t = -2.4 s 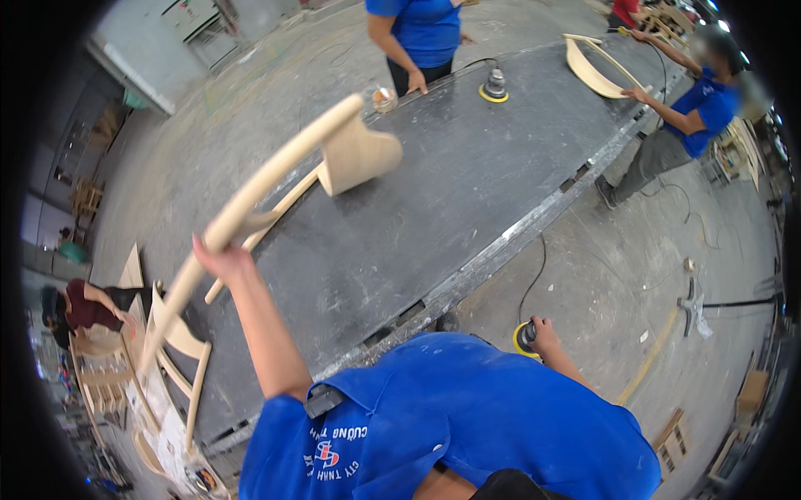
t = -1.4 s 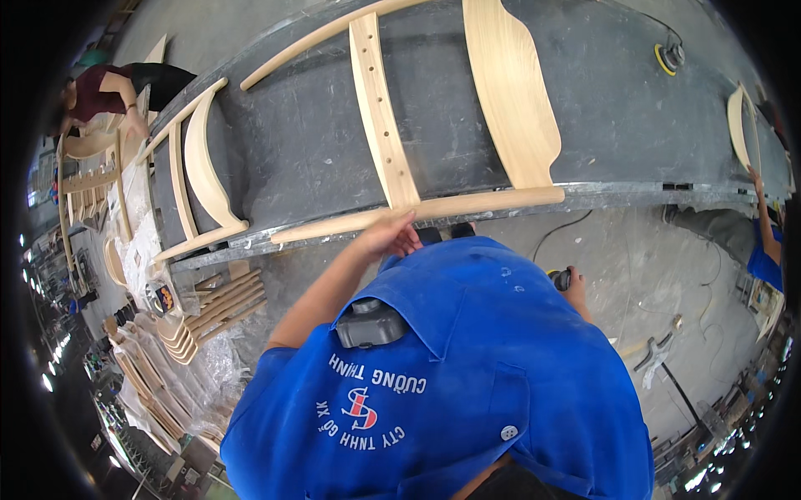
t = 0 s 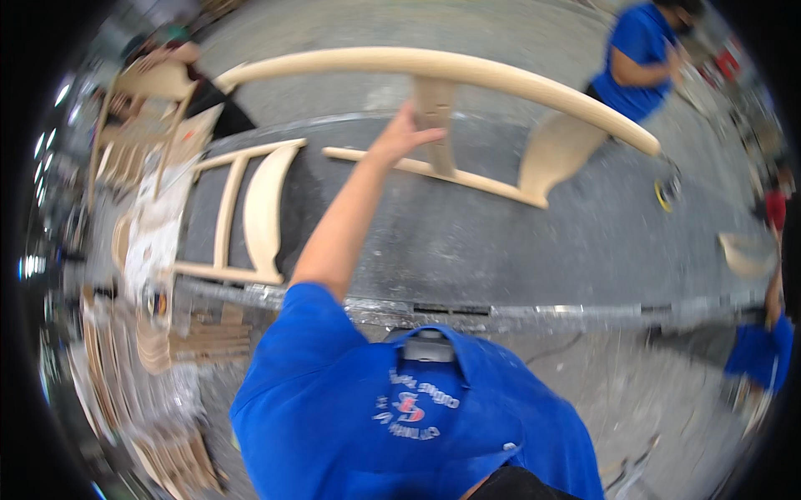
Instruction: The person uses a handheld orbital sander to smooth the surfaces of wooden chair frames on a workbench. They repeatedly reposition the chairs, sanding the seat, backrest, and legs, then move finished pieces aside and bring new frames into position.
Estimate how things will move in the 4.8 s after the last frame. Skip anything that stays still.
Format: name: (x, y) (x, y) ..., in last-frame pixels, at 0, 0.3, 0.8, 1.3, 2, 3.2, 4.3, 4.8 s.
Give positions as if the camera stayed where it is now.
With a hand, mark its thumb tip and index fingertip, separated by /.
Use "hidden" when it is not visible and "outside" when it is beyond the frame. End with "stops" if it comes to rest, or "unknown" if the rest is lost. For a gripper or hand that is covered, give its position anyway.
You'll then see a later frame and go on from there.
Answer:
orbital sander with yellow pad: hidden (537, 392) (543, 376) hidden hidden (369, 295) (255, 245) (257, 254)
wooden chair back frame: (434, 125) (440, 189) (432, 217) (459, 199) (471, 206) stops
wooden chair back frame: (228, 210) (228, 210) (228, 210) (228, 210) (228, 210) (228, 210) (258, 209) (270, 205)
left hand: (442, 128)/(432, 106) (381, 191)/(391, 174) (383, 262)/(404, 249) (459, 260)/(465, 262) (406, 267)/(413, 277) (267, 335)/(269, 341) (238, 249)/(228, 236) (242, 252)/(233, 238)
right hand: (528, 394)/(544, 379) (529, 402)/(548, 384) (540, 389)/(555, 366) (549, 388)/(563, 368) (530, 341)/(532, 313) (381, 307)/(369, 277) (265, 254)/(250, 240) (266, 263)/(252, 246)

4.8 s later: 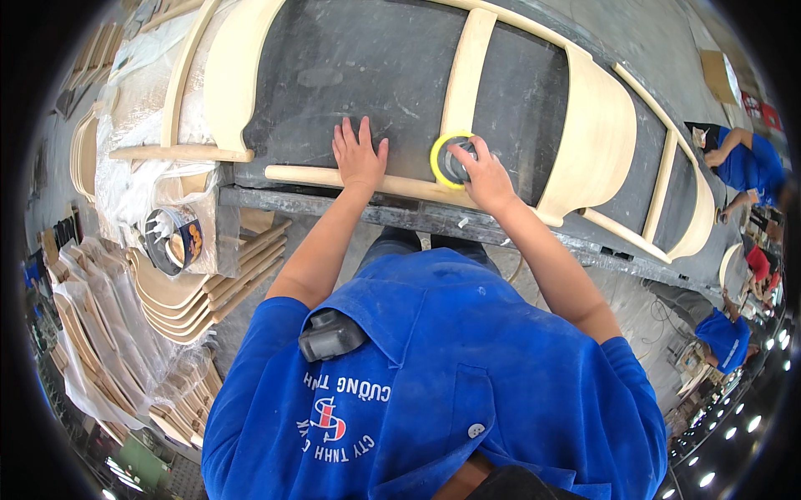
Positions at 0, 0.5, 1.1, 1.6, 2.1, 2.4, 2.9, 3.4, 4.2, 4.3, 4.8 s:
orbital sander with yellow pad: (456, 160) (459, 149) (493, 42) (479, 62) (477, 146) (501, 195) (533, 269) (582, 247) (599, 207) (599, 209) (602, 234)
wooden chair back frame: (464, 85) (468, 91) (466, 114) (466, 120) (475, 95) (475, 95) (475, 95) (475, 95) (475, 95) (475, 95) (491, 116)
left hand: (384, 141)/(364, 117) (389, 149)/(370, 124) (395, 155)/(377, 132) (399, 157)/(381, 134) (422, 119)/(414, 104) (338, 83)/(573, 143) unknown
right hand: (469, 176)/(450, 147) (470, 167)/(457, 134) (500, 47)/(496, 21) (488, 71)/(477, 41) (481, 160)/(469, 131) (504, 214)/(514, 179) (531, 285)/(549, 259) (581, 258)/(600, 239) (595, 223)/(613, 209) (596, 225)/(614, 211) (598, 238)/(621, 227)

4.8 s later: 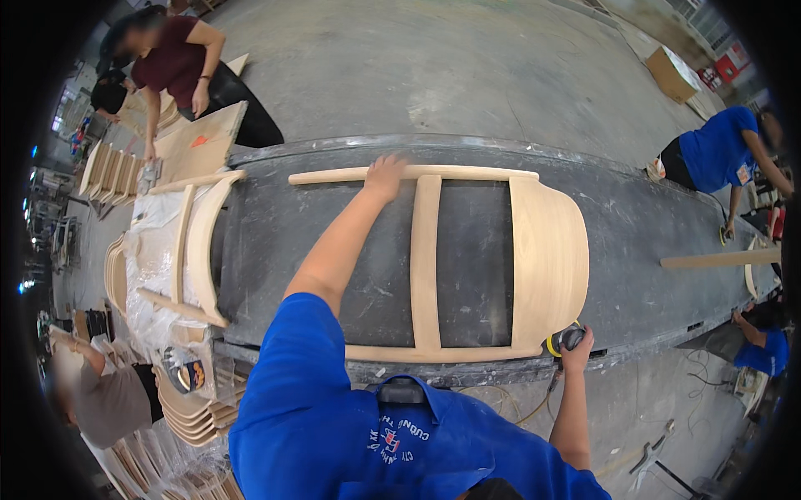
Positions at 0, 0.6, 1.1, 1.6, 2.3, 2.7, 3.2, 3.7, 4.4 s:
orbital sander with yellow pad: (566, 340) (570, 341) (576, 334) (611, 373) (665, 338) (668, 338) (674, 332) (683, 329) (676, 330)
wooden chair back frame: (425, 260) (413, 252) (387, 244) (412, 314) (430, 330) (439, 329) (448, 326) (461, 325) (470, 325)
left hand: (394, 180)/(402, 161) (372, 160)/(376, 143) (303, 175)/(293, 150) (553, 259)/(481, 234) (581, 301)/(516, 279) (590, 298)/(531, 280) (601, 292)/(545, 274) (618, 291)/(562, 274) (629, 290)/(576, 270)
right hand: (562, 346)/(585, 326) (566, 347)/(589, 330) (575, 341)/(598, 324) (607, 393)/(630, 375) (654, 354)/(694, 326) (659, 354)/(697, 321) (671, 346)/(707, 307) (680, 342)/(713, 306) (667, 344)/(704, 322)

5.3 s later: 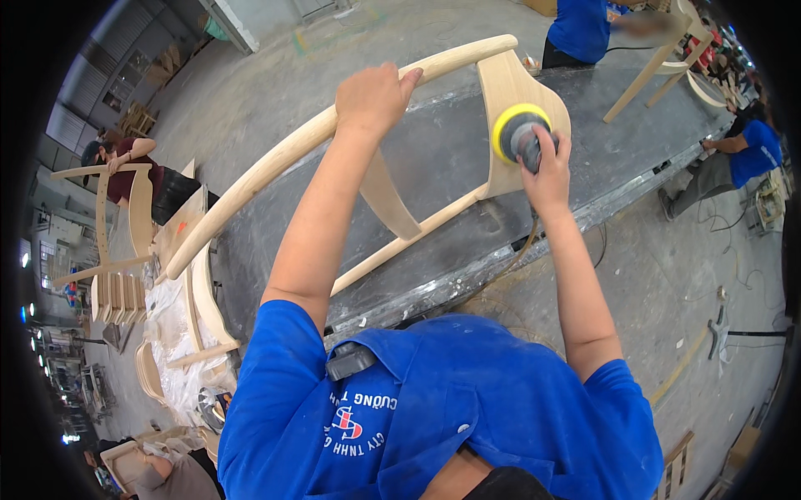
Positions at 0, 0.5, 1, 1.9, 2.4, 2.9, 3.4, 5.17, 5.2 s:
orbital sander with yellow pad: (522, 135) (532, 227) (510, 106) (519, 108) (555, 241) (574, 318) (572, 256) (402, 209) (401, 205)
wooden chair back frame: (386, 200) (376, 170) (373, 167) (390, 153) (397, 142) (368, 136) (370, 193) (392, 192) (391, 189)
left hand: (419, 72)/(389, 90) (369, 74)/(340, 78) (365, 66)/(334, 71) (373, 46)/(362, 64) (392, 70)/(366, 62) (371, 157)/(363, 137) (416, 271)/(416, 256) (404, 299)/(398, 291) (405, 299)/(399, 292)
right hand: (523, 158)/(536, 127) (529, 237)/(546, 210) (500, 127)/(513, 96) (514, 124)/(531, 98) (554, 253)/(575, 229) (570, 326)/(591, 307) (575, 271)/(585, 240) (415, 211)/(391, 197) (413, 207)/(390, 193)

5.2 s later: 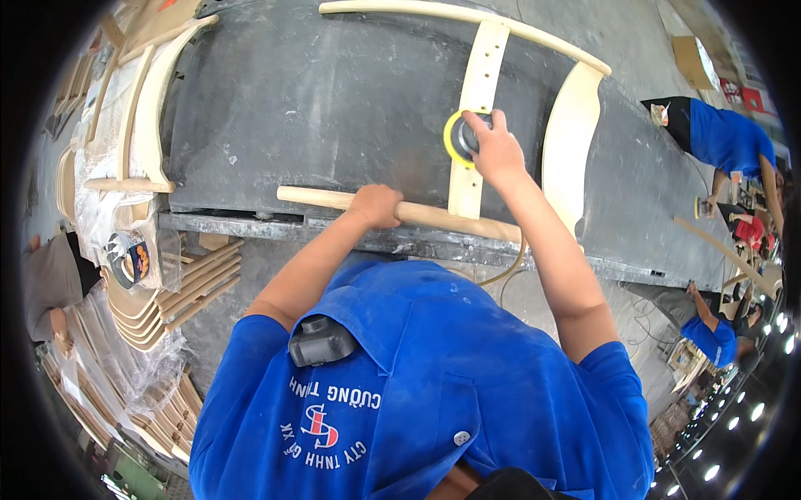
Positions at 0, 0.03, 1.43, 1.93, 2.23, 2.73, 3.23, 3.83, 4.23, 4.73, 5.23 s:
orbital sander with yellow pad: (468, 137) (470, 132) (499, 69) (490, 153) (504, 207) (494, 310) (485, 286) (489, 295) (512, 288) (673, 362) (701, 261)
wooden chair back frame: (476, 115) (477, 111) (490, 118) (493, 109) (495, 111) (502, 73) (531, 104) (551, 146) (590, 237) (624, 371) (611, 390)
left hand: (394, 219)/(391, 205) (395, 221)/(391, 207) (411, 225)/(405, 212) (435, 166)/(425, 176) (492, 72)/(487, 81) (489, 17)/(479, 21) outside outside/(498, 14) (517, 109)/(480, 76) (543, 230)/(511, 146) (569, 242)/(523, 162)
right hand: (479, 151)/(466, 115) (480, 145)/(469, 109) (510, 74)/(499, 44) (498, 168)/(487, 135) (503, 227)/(511, 187) (485, 324)/(511, 303) (479, 301)/(501, 277) (485, 307)/(507, 285) (506, 302)/(533, 281) (650, 385)/(698, 347) (697, 290)/(708, 211)

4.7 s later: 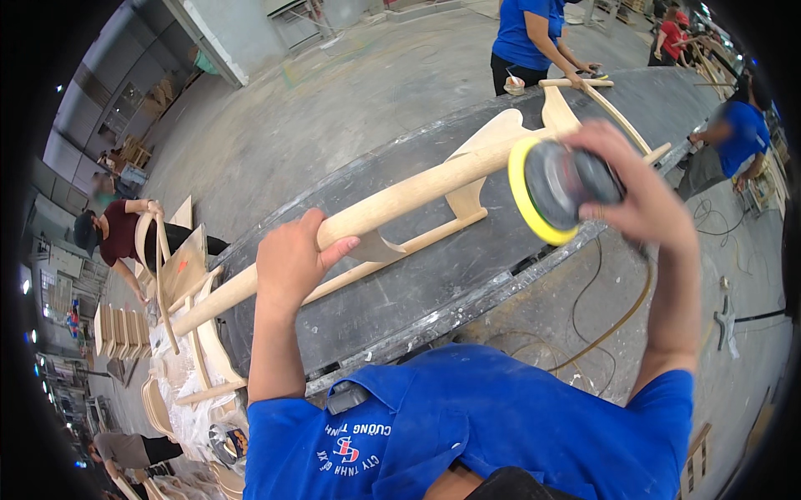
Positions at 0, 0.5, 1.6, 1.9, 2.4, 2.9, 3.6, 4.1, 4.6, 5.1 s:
orbital sander with yellow pad: (561, 185) (483, 128) (509, 130) (540, 233) (547, 281) (550, 317) (557, 344) (500, 292) (426, 242) (406, 193)
wooden chair back frame: (372, 241) (350, 253) (362, 217) (351, 192) (296, 245) (371, 254) (383, 245) (392, 239) (401, 229) (405, 228)
left hand: (358, 243)/(317, 229) (376, 234)/(331, 229) (372, 181)/(356, 157) (353, 142)/(334, 123) (322, 239)/(305, 222) (408, 333)/(408, 292) (379, 322)/(361, 306) (375, 340)/(358, 328) (397, 326)/(377, 310) (405, 330)/(384, 310)
right hand: (578, 225)/(563, 147) (506, 138)/(444, 112) (529, 158)/(526, 115) (551, 247)/(561, 204) (547, 313)/(548, 282) (557, 323)/(553, 295) (563, 355)/(559, 329) (514, 298)/(498, 272) (439, 243)/(413, 225) (414, 197)/(393, 178)

